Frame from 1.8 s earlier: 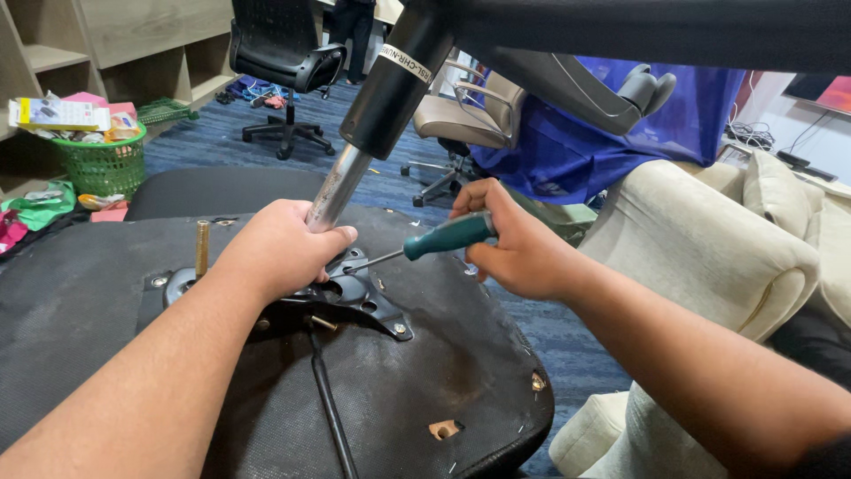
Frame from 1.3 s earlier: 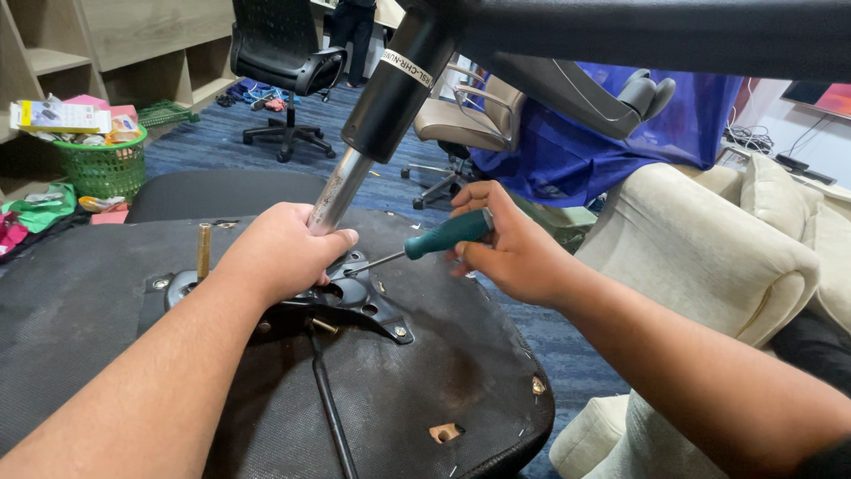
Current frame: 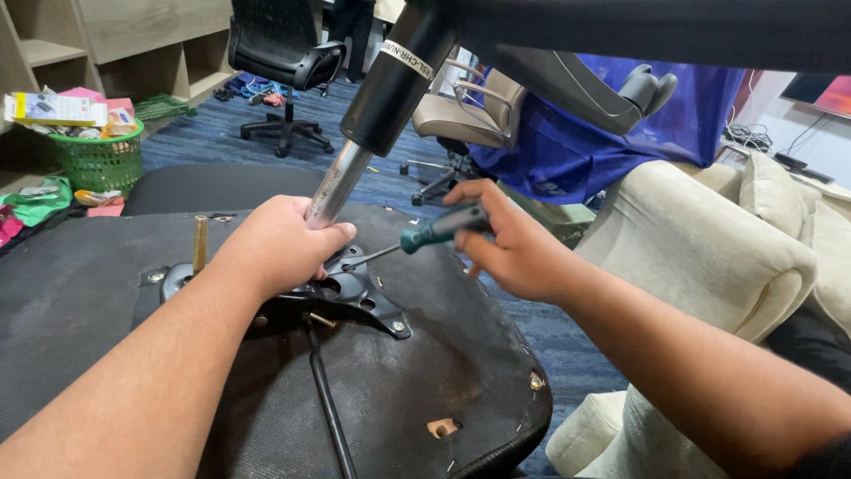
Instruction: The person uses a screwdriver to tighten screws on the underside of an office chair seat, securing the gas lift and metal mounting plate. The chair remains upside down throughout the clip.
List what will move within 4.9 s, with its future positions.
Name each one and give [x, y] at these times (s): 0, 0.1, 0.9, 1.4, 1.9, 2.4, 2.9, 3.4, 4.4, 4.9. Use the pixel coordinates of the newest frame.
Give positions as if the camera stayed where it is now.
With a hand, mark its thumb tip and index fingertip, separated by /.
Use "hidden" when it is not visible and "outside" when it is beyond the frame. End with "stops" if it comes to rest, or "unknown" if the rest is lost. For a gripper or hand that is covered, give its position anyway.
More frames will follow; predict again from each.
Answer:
right hand: [456, 238]/[446, 202] [454, 242]/[448, 202] [463, 235]/[449, 212] [463, 221]/[448, 214] [462, 229]/[455, 200] [455, 233]/[450, 202] [460, 234]/[452, 206] [465, 225]/[455, 215] [454, 218]/[449, 210] [460, 231]/[453, 207]

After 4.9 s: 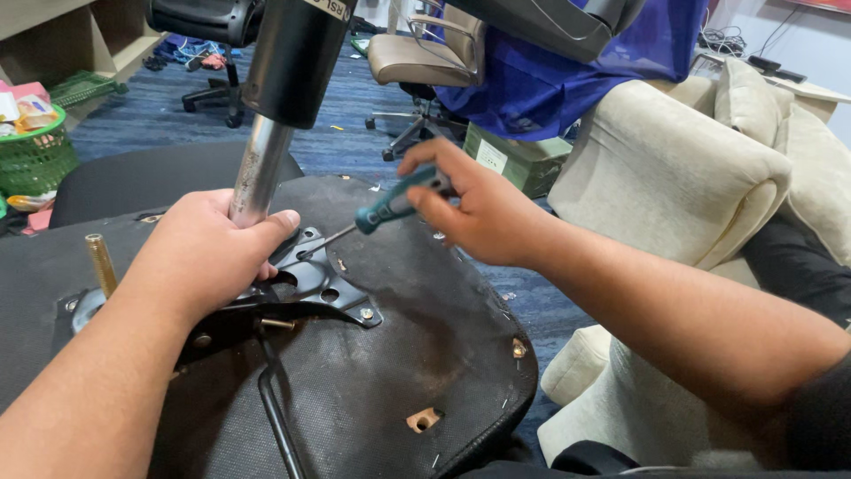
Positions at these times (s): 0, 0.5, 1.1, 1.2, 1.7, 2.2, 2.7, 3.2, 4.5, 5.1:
right hand: [418, 201]/[407, 174] [409, 193]/[405, 177] [408, 203]/[397, 155] [413, 204]/[410, 169] [422, 183]/[414, 177] [416, 171]/[408, 168] [417, 185]/[404, 182] [414, 195]/[396, 170] [417, 182]/[406, 181] [415, 205]/[400, 160]

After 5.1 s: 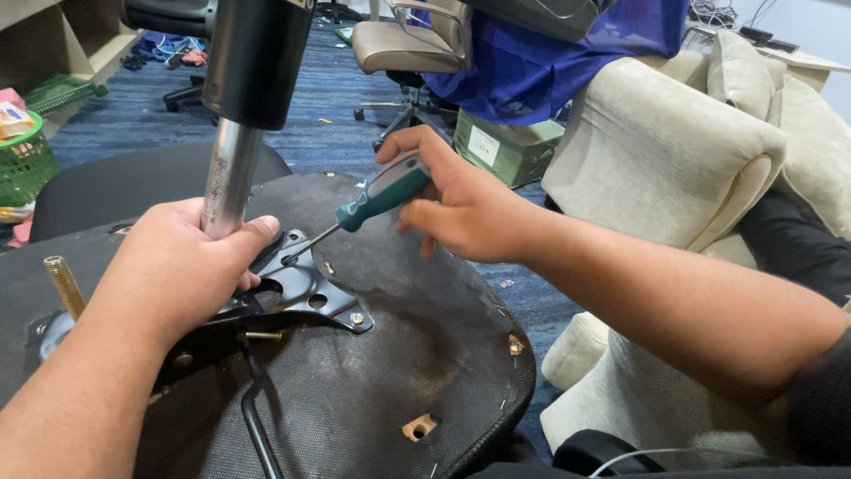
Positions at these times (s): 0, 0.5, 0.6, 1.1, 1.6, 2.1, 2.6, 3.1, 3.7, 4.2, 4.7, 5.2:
right hand: [397, 204]/[378, 156] [393, 192]/[379, 148] [410, 200]/[386, 161] [396, 195]/[392, 171] [400, 177]/[391, 173] [396, 186]/[381, 176] [401, 201]/[381, 160] [399, 200]/[386, 163] [398, 200]/[379, 172] [382, 208]/[374, 156] [397, 205]/[389, 167] [386, 207]/[378, 183]

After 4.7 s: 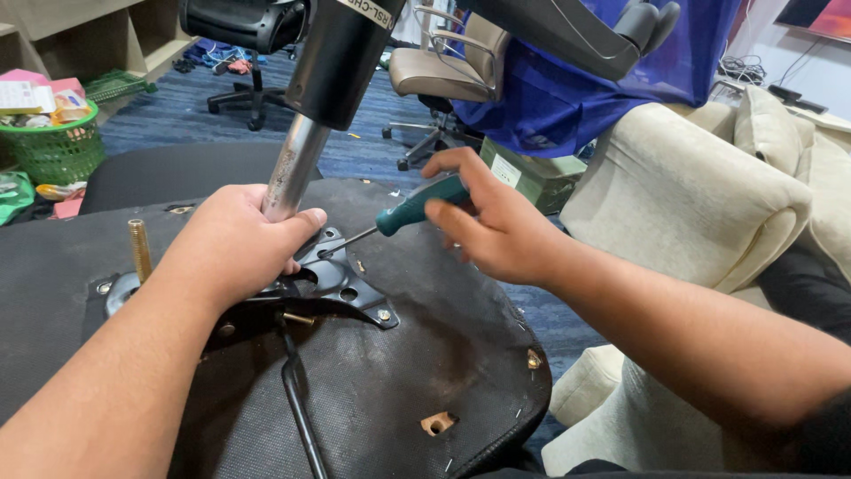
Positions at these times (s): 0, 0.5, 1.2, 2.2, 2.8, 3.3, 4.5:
right hand: [435, 213]/[430, 179] [425, 214]/[419, 191] [444, 219]/[428, 171] [435, 216]/[425, 165] [445, 198]/[423, 192] [446, 191]/[434, 182] [450, 221]/[441, 175]

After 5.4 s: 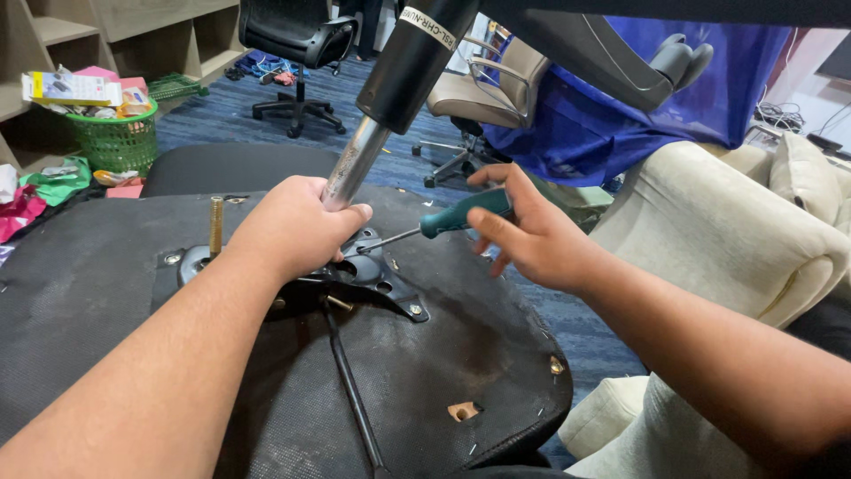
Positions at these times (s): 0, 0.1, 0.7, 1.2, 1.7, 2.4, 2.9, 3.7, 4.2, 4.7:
right hand: [480, 217]/[476, 189] [480, 198]/[463, 201] [478, 228]/[470, 176] [470, 216]/[466, 183] [479, 216]/[471, 194] [473, 211]/[464, 206] [470, 223]/[473, 171] [478, 208]/[460, 200] [469, 213]/[462, 183] [472, 230]/[466, 189]

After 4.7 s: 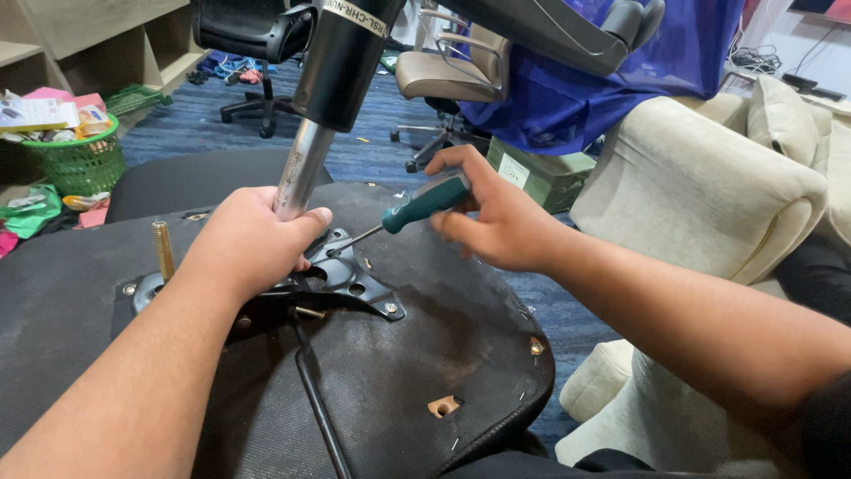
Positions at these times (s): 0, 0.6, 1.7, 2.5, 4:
right hand: [440, 218]/[430, 175] [442, 209]/[436, 182] [445, 184]/[433, 181] [431, 197]/[427, 180] [445, 183]/[434, 184]

